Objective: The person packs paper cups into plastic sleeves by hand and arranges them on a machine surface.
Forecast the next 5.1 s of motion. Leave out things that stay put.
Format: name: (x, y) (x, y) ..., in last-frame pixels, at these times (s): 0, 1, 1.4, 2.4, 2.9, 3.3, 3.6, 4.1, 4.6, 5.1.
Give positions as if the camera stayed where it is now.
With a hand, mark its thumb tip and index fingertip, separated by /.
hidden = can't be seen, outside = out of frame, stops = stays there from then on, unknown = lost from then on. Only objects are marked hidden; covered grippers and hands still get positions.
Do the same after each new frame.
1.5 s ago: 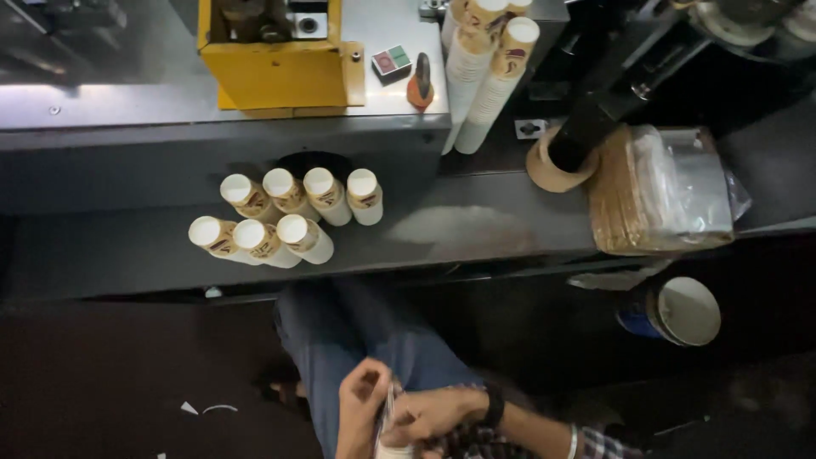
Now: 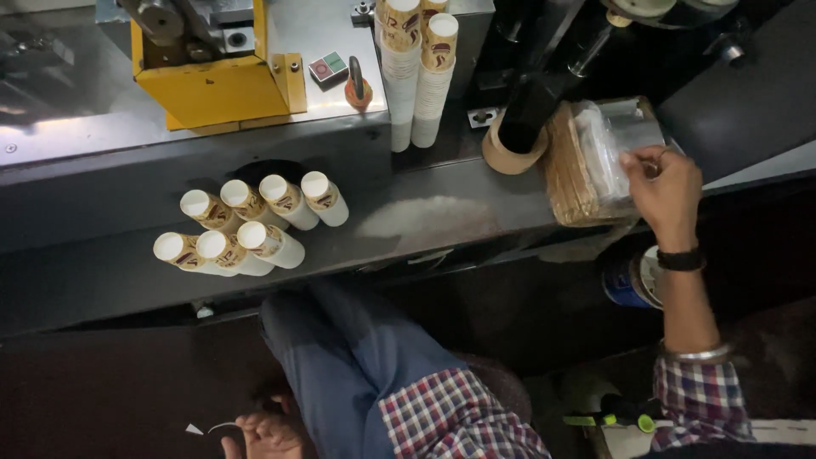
bunch of clear plastic sleeves: (625, 150) (650, 154) (686, 168) (639, 212) (604, 254) (386, 375) (362, 387) (332, 407) (369, 396) (368, 410)
left hand: outside/(245, 449) (335, 357)/(351, 348) (395, 343)/(411, 343) (434, 336)/(446, 339) (476, 333)/(491, 309) (370, 338)/(377, 325) (324, 370)/(321, 340) (316, 389)/(308, 372) (400, 397)/(375, 370) (366, 413)/(366, 400)
right hand: (624, 155)/(632, 158) (686, 156)/(704, 149) (744, 160)/(739, 146) (675, 180)/(672, 176) (644, 231)/(641, 248) (391, 373)/(387, 344) (374, 402)/(370, 389) (395, 441)/(387, 426) (370, 355)/(359, 333) (389, 343)/(383, 335)

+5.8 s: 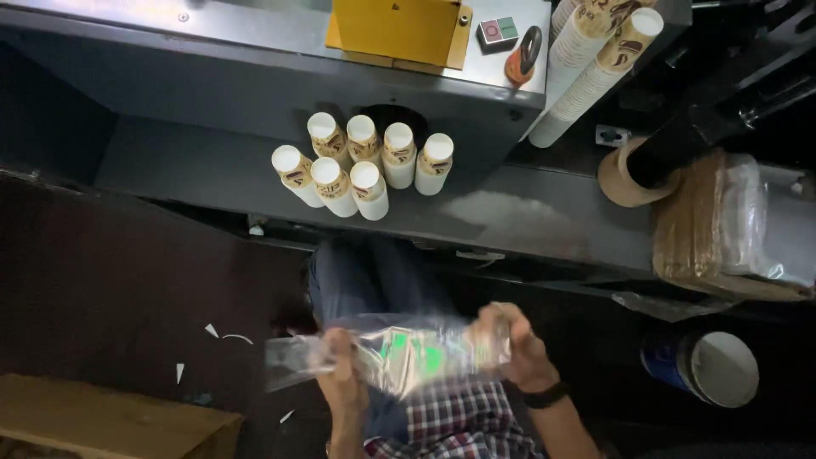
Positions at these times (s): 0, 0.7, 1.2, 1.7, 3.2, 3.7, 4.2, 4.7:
bunch of clear plastic sleeves: (393, 354) (405, 358) (386, 373) (359, 285) hidden (328, 363) (392, 366) (387, 357)
left hand: (344, 337)/(351, 343) (405, 334)/(403, 309) (392, 343)/(397, 349) (380, 264)/(389, 258) (258, 457)/(273, 443) (266, 359)/(283, 338) (407, 375)/(405, 330) (385, 347)/(397, 352)
right hand: (505, 326)/(480, 335) (408, 346)/(403, 339) (415, 339)/(420, 360) (402, 245)/(396, 240) (355, 374)/(341, 320) (391, 332)/(382, 333) (404, 345)/(394, 336) (422, 328)/(423, 331)

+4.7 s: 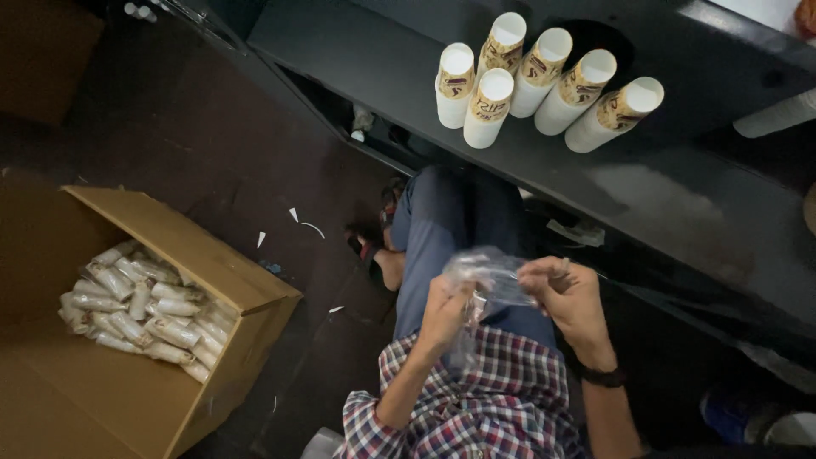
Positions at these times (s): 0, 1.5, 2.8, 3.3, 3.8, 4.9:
bunch of clear plastic sleeves: (478, 291) (460, 236) (428, 278) (444, 278) (464, 277) (466, 301)
short stack of paper cups: (487, 107) (487, 107) (461, 336) hidden hidden hidden
left hand: (480, 281)/(488, 289) (475, 234)/(482, 231) (449, 309)/(446, 279) (402, 315)/(402, 301) (463, 281)/(467, 276) (464, 262)/(472, 268)
right hand: (527, 276)/(523, 279) (523, 234)/(515, 237) (512, 241)/(489, 246) (455, 283)/(449, 255) (504, 263)/(499, 268) (495, 280)/(482, 270)

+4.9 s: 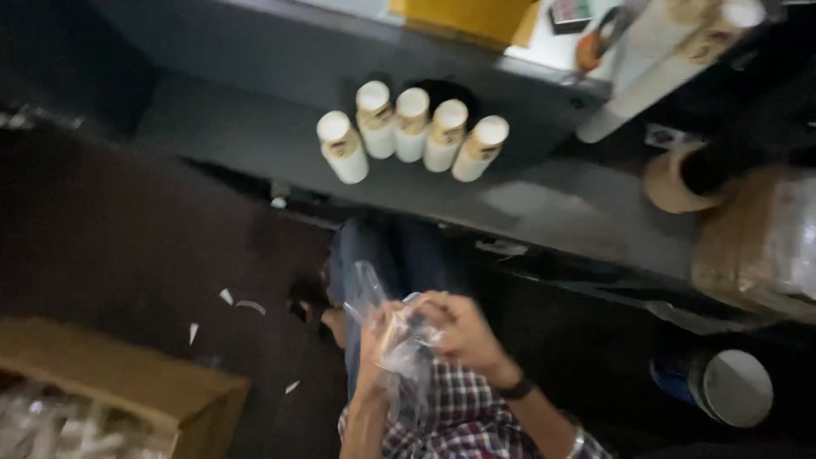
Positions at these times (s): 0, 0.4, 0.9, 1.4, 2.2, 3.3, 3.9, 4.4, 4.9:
bunch of clear plastic sleeves: (402, 344) (398, 350) (405, 376) (305, 107) (405, 295) (289, 397) (341, 338) (352, 330) (346, 323)
short stack of paper cups: (342, 147) (342, 147) (342, 147) (344, 155) (406, 392) hidden hidden hidden hidden
tall stack of paper cups: (644, 45) (644, 45) (644, 45) (644, 45) (644, 45) (644, 45) (645, 93) (564, 141) (516, 130)
left hand: (394, 307)/(403, 311) (390, 326)/(395, 329) (414, 367)/(421, 361) (332, 110)/(339, 111) (412, 315)/(414, 310) (259, 356)/(279, 339) (349, 309)/(360, 306) (357, 307)/(366, 302) (344, 314)/(363, 310)
right hand: (420, 319)/(408, 312) (431, 297)/(427, 313) (418, 367)/(419, 368) (371, 123)/(375, 117) (421, 347)/(410, 358) (703, 46)/outside (599, 124)/(642, 101) (529, 168)/(564, 144) (495, 162)/(524, 135)

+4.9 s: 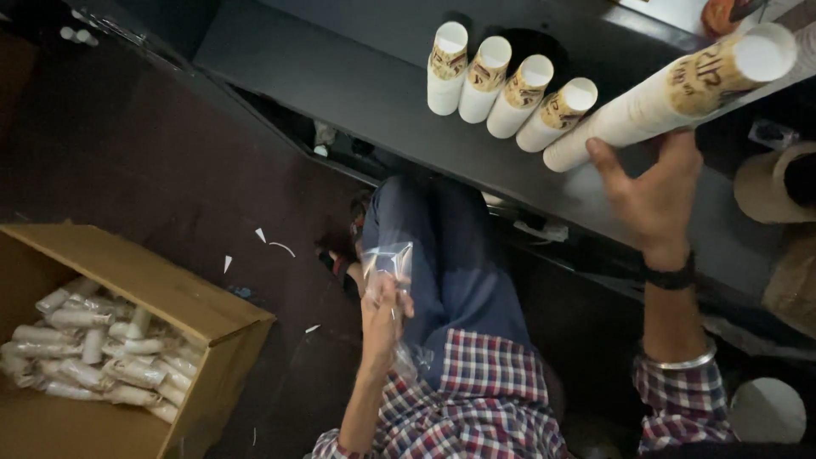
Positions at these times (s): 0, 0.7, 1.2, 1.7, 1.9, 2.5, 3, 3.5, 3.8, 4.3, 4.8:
bunch of clear plastic sleeves: (389, 291) (403, 298) (403, 295) (397, 298) (400, 297) (480, 311) (482, 292) (447, 282) (449, 293) (453, 311) (588, 212)
tall stack of paper cups: (666, 102) (703, 150) (633, 161) (702, 144) (742, 166) (692, 172) stops
left hand: (389, 281)/(406, 280) (405, 285)/(414, 286) (407, 282)/(414, 286) (408, 286)/(413, 286) (413, 289)/(419, 286) (478, 322)/(488, 314) (468, 304)/(466, 296) (464, 280)/(467, 277) (452, 294)/(465, 290) (459, 317)/(467, 314) (594, 204)/(596, 201)
right hand: (590, 142)/(630, 116) (640, 181)/(716, 146) (591, 189)/(645, 158) (664, 174)/(730, 144) (686, 199)/(742, 191) (514, 288)/(507, 290) (519, 268)/(513, 274) (505, 266)/(488, 251) (506, 266)/(490, 268) (475, 316)/(477, 324) (646, 178)/(642, 171)

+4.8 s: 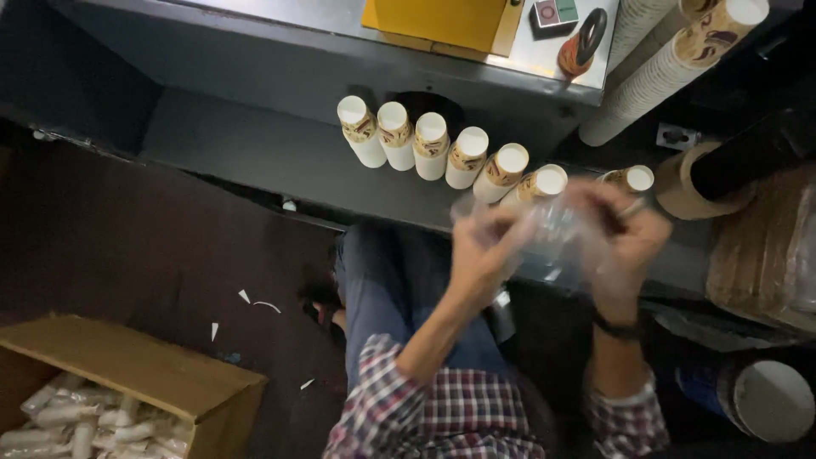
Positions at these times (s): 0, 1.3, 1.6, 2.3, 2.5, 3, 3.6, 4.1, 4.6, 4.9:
bunch of clear plastic sleeves: (523, 242) hidden hidden (412, 345) (411, 343) (410, 332) (413, 336) (487, 247) (436, 273) hidden
short stack of paper cups: (500, 173) (500, 173) (500, 173) (500, 173) (500, 173) (500, 173) (500, 173) (500, 173) (498, 291) (417, 423)
right hand: (567, 205)/(562, 198) (382, 373)/(374, 333) (391, 323)/(385, 305) (423, 329)/(425, 331) (431, 333)/(433, 330) (437, 324)/(424, 305) (438, 346)/(442, 355) (537, 217)/(532, 205) (492, 258)/(496, 246) (419, 411)/(416, 415)

